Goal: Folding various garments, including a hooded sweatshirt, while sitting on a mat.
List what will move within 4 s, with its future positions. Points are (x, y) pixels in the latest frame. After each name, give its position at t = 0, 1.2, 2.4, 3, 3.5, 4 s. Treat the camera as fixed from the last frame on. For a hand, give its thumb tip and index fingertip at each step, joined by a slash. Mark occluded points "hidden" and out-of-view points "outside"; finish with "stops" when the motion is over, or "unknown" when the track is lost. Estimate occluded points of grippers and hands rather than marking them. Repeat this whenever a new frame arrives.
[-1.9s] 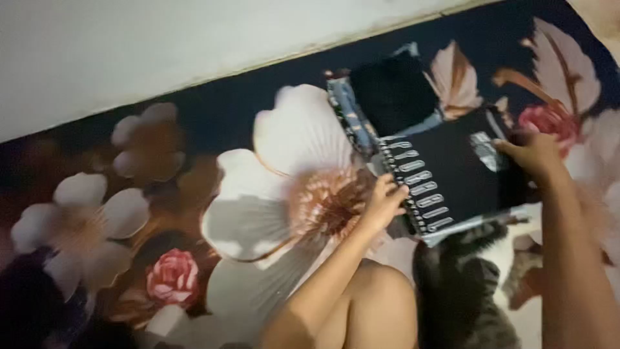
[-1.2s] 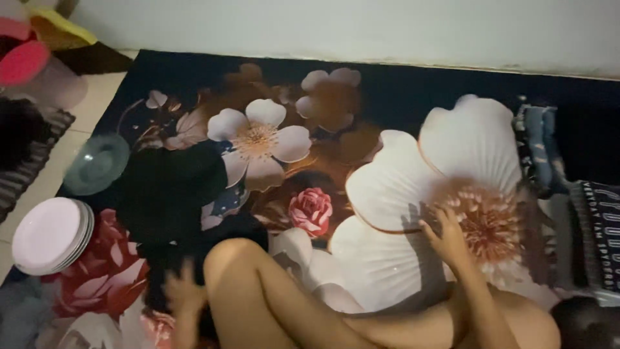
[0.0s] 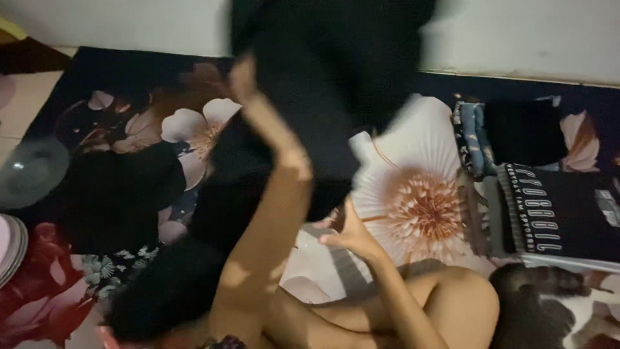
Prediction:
black garment with white lace trim: (291, 126) (360, 181) (352, 188) (352, 187) (347, 188) (367, 205)
left hand: (256, 82)/(250, 57) (301, 202)/(304, 177) (326, 250)/(335, 204) (358, 239)/(365, 196) (368, 189)/(367, 184) (341, 162)/(303, 124)
right hand: (322, 238)/(328, 194) (375, 240)/(405, 218) (346, 244)/(353, 223) (366, 215)/(382, 190) (348, 210)/(349, 210) (369, 203)/(373, 200)

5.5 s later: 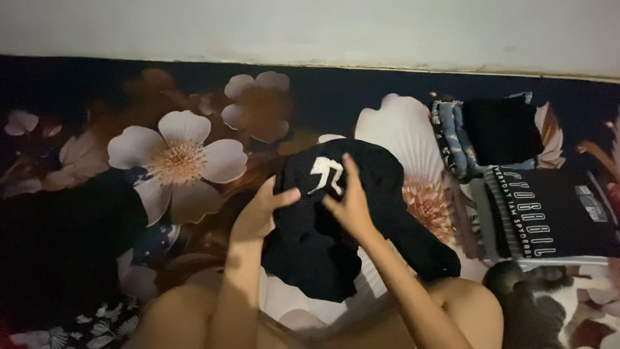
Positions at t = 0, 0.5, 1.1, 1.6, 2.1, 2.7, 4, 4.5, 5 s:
black garment with white lace trim: (334, 213) (322, 215) (328, 218) (330, 216) (329, 216) (331, 204) (320, 151) (312, 152) (311, 148)
left hand: (293, 195)/(308, 173) (328, 193)/(316, 184) (279, 188)/(282, 180) (291, 175)/(286, 168) (273, 213)/(265, 191) (261, 158)/(259, 151) (288, 222)/(288, 192) (319, 212)/(311, 205) (294, 197)/(299, 193)
right hand: (324, 195)/(342, 157) (371, 135)/(368, 130) (346, 191)/(350, 174) (363, 160)/(380, 134) (349, 206)/(362, 175) (386, 163)/(402, 138) (320, 228)/(321, 215) (344, 208)/(357, 199) (339, 189)/(341, 179)

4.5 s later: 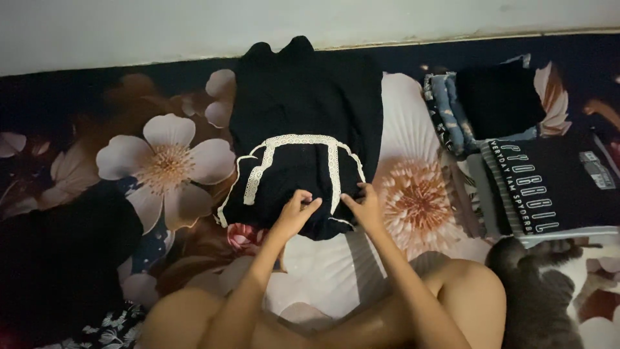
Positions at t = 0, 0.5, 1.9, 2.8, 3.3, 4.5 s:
black garment with white lace trim: (305, 141) (303, 137) (303, 144) (299, 157) (304, 167) (301, 168)
left hand: (318, 202)/(310, 196) (291, 189)/(297, 185) (305, 187)/(275, 161) (343, 229)/(333, 192) (340, 230)/(338, 210) (295, 188)/(294, 168)
right hand: (344, 196)/(358, 186) (335, 178)/(337, 168) (336, 178)/(329, 178) (347, 181)/(339, 177) (344, 189)/(339, 184) (318, 215)/(313, 209)

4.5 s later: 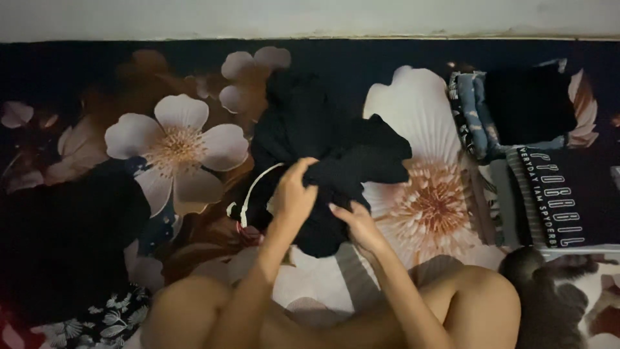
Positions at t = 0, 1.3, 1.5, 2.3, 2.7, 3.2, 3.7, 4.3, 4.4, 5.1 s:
black garment with white lace trim: (320, 160) (332, 170) (329, 167) (336, 166) (342, 166) (342, 179) (337, 174) (337, 171) (336, 176) (338, 188)
left hand: (314, 180)/(314, 159) (305, 168)/(299, 151) (322, 189)/(323, 165) (312, 198)/(309, 190) (310, 190)/(307, 186) (327, 193)/(327, 179) (323, 181)/(319, 165) (322, 190)/(322, 174) (321, 188)/(320, 172) (317, 186)/(316, 172)
right hand: (333, 209)/(328, 202) (320, 220)/(338, 164) (319, 194)/(318, 182) (307, 217)/(310, 205) (356, 195)/(342, 200) (320, 236)/(315, 216) (313, 206)/(327, 181) (312, 214)/(320, 180) (314, 224)/(321, 185) (302, 238)/(304, 202)

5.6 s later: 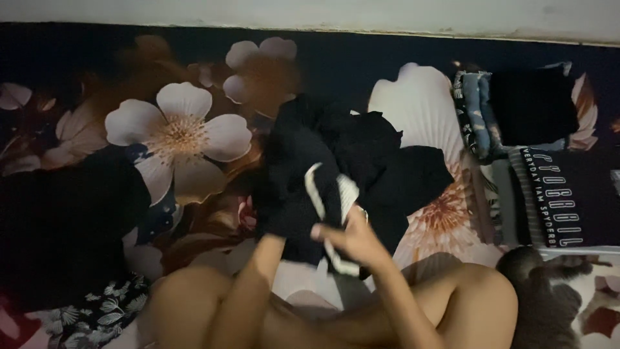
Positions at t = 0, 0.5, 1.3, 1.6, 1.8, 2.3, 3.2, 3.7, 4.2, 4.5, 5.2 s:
black garment with white lace trim: (339, 184) (353, 174) (353, 175) (307, 187) (316, 184) (306, 183) (322, 190) (327, 182) (329, 185) (329, 177) (332, 180)
left hand: (332, 187)/(333, 176) (307, 196)/(308, 188) (320, 171)/(329, 136) (195, 217)/(167, 194) (69, 240)/(43, 235) (34, 226)/(24, 232) (316, 168)/(309, 156) (291, 183)/(299, 162) (321, 179)/(322, 170) (325, 189)/(328, 174) (343, 200)/(342, 194)
right hand: (315, 232)/(321, 191) (373, 156)/(393, 127) (338, 181)/(357, 139) (360, 182)/(383, 142) (397, 156)/(413, 136) (451, 143)/(446, 139) (361, 161)/(371, 124) (365, 223)/(375, 200) (355, 190)/(358, 182) (357, 191)/(351, 187) (349, 200)/(352, 202)

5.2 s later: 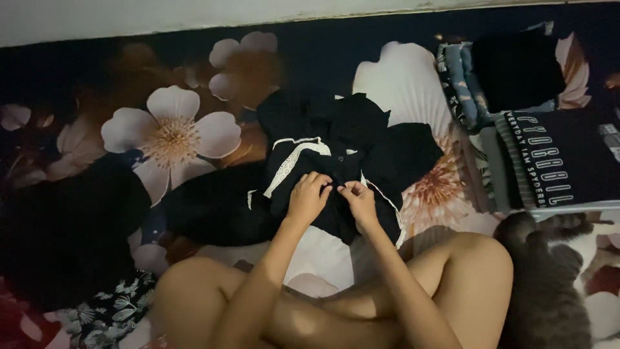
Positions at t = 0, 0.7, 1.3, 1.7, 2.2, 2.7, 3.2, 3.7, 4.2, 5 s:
left hand: (331, 188)/(329, 183) (335, 194)/(332, 190) (338, 195)/(333, 194) (335, 195)/(329, 193) (331, 195)/(322, 188) (333, 196)/(330, 192) (314, 207)/(308, 188) (273, 192)/(267, 182) (240, 173)/(242, 170) (250, 175)/(244, 175)
right hand: (340, 188)/(343, 190) (339, 197)/(338, 194) (339, 201)/(339, 197) (336, 202)/(338, 199) (336, 200)/(338, 200) (337, 200)/(335, 195) (360, 207)/(359, 188) (383, 206)/(378, 189) (438, 199)/(418, 176) (403, 171)/(399, 174)

